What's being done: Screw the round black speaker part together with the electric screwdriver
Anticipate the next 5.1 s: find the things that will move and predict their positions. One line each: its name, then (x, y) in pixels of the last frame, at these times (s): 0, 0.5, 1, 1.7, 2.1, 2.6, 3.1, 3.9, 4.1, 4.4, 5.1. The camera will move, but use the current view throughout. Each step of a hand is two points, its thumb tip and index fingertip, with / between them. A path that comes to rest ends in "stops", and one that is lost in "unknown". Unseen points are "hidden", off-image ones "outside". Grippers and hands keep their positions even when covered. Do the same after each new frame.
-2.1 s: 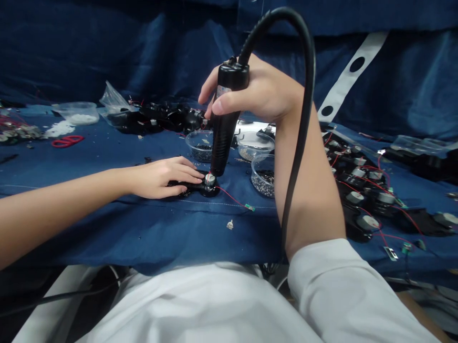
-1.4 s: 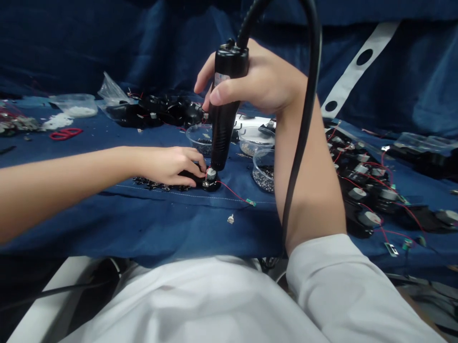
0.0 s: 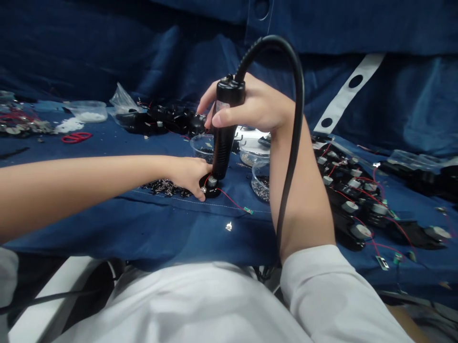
black electric screwdriver: (226, 126) (229, 125) (254, 102) (237, 132) (250, 128) (249, 130) (253, 128) stops
round black speaker with red wire: (212, 188) (211, 186) (216, 188) (223, 190) stops
oblong black plastic plate: (203, 181) (204, 180) hidden hidden (203, 180) (206, 185) (189, 189) (204, 176) (205, 179) (208, 181) (217, 175)
right hand: (211, 123)/(199, 114) (211, 121)/(204, 110) (234, 100)/(225, 84) (221, 134)/(215, 121) (237, 127)/(230, 115) (237, 123)/(232, 113) stops

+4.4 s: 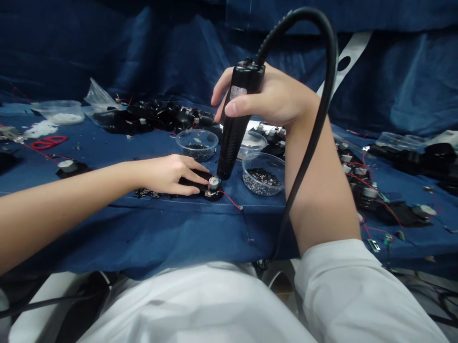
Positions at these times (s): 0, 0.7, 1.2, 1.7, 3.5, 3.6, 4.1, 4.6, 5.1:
black electric screwdriver: (238, 117) (236, 118) (237, 119) (235, 120) (275, 89) (282, 79) (296, 54) stops
oblong black plastic plate: (195, 180) (203, 174) stops
left hand: (197, 191)/(211, 187) (184, 162)/(189, 163) (163, 199)/(176, 192) (187, 237)/(210, 203) (192, 189)/(191, 194) (191, 179)/(191, 178) (193, 173)/(187, 167) (196, 176)/(190, 171) (196, 177)/(188, 170)
right hand: (220, 112)/(217, 107) (220, 112)/(214, 106) (222, 113)/(213, 105) (223, 113)/(213, 104) (271, 73)/(257, 60) (285, 57)/(267, 44) (311, 21)/outside (306, 25)/(281, 8) (309, 25)/(283, 7)

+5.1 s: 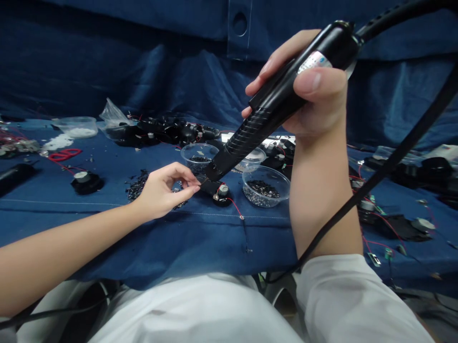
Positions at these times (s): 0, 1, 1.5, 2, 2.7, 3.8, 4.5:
black electric screwdriver: (281, 99) (276, 94) (255, 105) (234, 127) (236, 126) (228, 125) (234, 130)
left hand: (199, 188)/(192, 182) (215, 177)/(211, 172) (213, 181)/(214, 172) (215, 187)/(222, 183) (212, 197)/(223, 179) (219, 200)/(227, 188) (219, 202)/(226, 191)
right hand: (286, 80)/(267, 69) (276, 70)/(263, 67) (244, 83)/(241, 88) (216, 107)/(225, 115) (220, 103)/(226, 111) (207, 107)/(215, 111) (215, 113)/(218, 118)

